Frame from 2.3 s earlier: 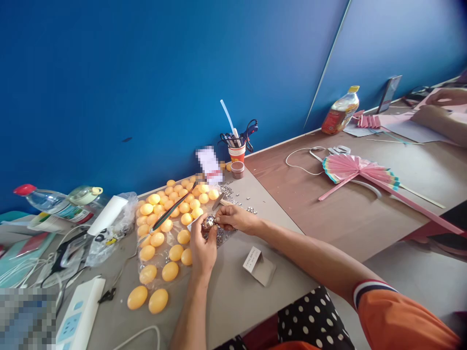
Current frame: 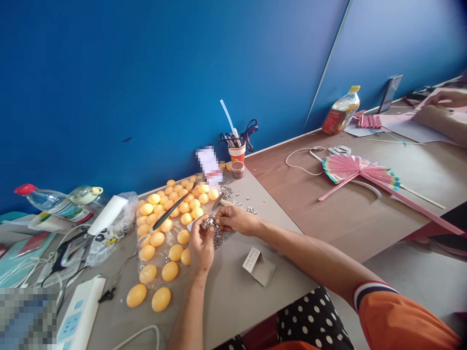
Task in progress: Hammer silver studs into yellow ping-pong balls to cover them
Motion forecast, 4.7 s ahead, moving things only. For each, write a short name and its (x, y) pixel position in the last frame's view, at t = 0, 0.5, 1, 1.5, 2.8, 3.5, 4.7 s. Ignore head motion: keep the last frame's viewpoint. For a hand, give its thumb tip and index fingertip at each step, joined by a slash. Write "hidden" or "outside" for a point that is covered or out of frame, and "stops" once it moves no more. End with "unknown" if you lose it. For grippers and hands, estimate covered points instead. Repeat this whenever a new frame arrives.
ping-pong ball covered in silver studs: (208, 225) (215, 222) (199, 225) (198, 229) (193, 222) (203, 223) (203, 227)
left hand: (212, 225)/(208, 218) (214, 225)/(210, 217) (196, 223)/(195, 218) (196, 224)/(195, 221) (193, 222)/(197, 220) (208, 225)/(202, 215) (201, 225)/(197, 223)
right hand: (212, 223)/(219, 223) (213, 214)/(222, 216) (220, 224)/(221, 226) (208, 222)/(198, 218) (222, 226)/(218, 224) (227, 211)/(223, 213) (223, 213)/(220, 215)

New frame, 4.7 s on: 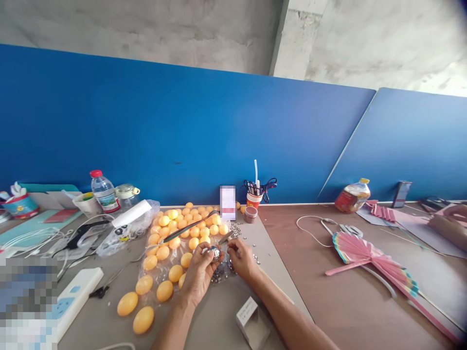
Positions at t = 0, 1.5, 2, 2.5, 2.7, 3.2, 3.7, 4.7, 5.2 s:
ping-pong ball covered in silver studs: (214, 253) (209, 260) (213, 251) (207, 257) (208, 258) (209, 254) (210, 249) (210, 250) (204, 252)
wooden-handled hammer: (227, 238) (227, 238) (227, 238) (227, 238) (227, 238) (227, 238) (236, 244) stops
left hand: (214, 250)/(209, 247) (211, 246)/(210, 254) (209, 248)/(212, 238) (206, 245)/(208, 247) (206, 243)/(210, 251) (202, 242)/(211, 243) (206, 243)/(211, 250) (209, 250)/(208, 243) (198, 244)/(205, 246)
right hand: (232, 249)/(228, 249) (231, 251)/(228, 251) (232, 249)/(229, 249) (229, 251)/(226, 251) (229, 252)/(225, 253) (229, 252)/(224, 253) (241, 248)/(236, 245) (242, 249)/(239, 249) (234, 245)/(236, 252)

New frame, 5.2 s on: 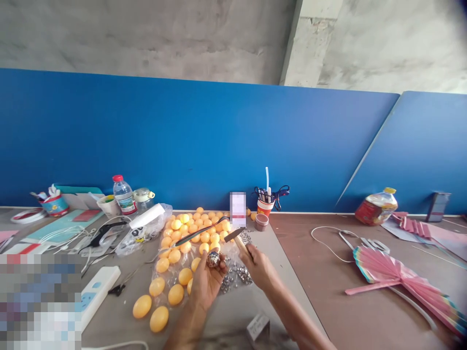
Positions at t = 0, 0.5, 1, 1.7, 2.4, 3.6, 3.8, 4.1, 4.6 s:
wooden-handled hammer: (246, 254) (242, 258) (241, 259) (244, 256) (235, 267) (237, 260) (244, 253) (254, 256) (256, 258)
right hand: (244, 253)/(246, 261) (241, 261)/(245, 267) (239, 263)/(244, 269) (241, 261)/(248, 267) (237, 267)/(244, 272) (237, 265)/(245, 270) (244, 257)/(247, 263) (253, 255)/(249, 251) (248, 257)/(241, 254)

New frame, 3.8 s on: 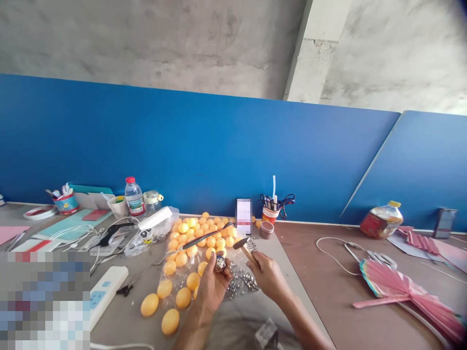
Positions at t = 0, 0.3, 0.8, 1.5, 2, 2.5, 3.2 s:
ping-pong ball covered in silver studs: (220, 262) (219, 263) (220, 264) (223, 264) (229, 264) stops
wooden-handled hammer: (251, 259) (260, 263) (262, 264) (278, 278) stops
right hand: (251, 262)/(254, 268) (259, 261)/(255, 258) (254, 263)/(247, 260) (246, 271)/(241, 270) (243, 262)/(240, 261) (246, 254)/(247, 258) (244, 262)/(244, 262)

